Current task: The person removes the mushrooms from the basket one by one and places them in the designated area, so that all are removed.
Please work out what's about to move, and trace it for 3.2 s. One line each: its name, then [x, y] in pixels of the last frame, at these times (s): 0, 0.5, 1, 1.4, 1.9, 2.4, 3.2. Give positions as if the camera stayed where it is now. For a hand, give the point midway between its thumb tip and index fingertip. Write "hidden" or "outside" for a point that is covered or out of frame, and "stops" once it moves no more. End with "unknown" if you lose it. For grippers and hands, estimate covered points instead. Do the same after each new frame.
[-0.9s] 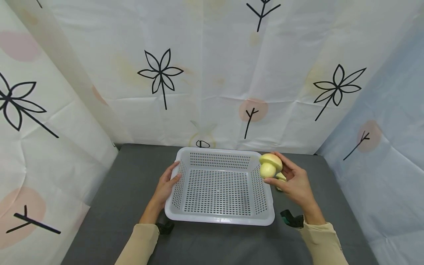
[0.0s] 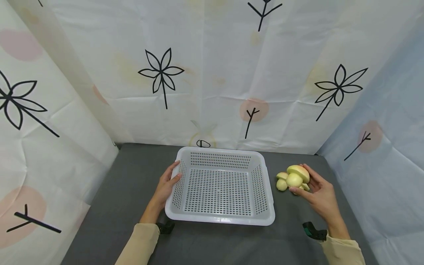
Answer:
pale yellow toy mushroom: [297, 176] [310, 182] [319, 184] [320, 187] [315, 190] [313, 188] [311, 187]
right hand: [299, 177] [313, 181] [322, 183] [323, 187] [316, 189] [313, 188] [312, 187]

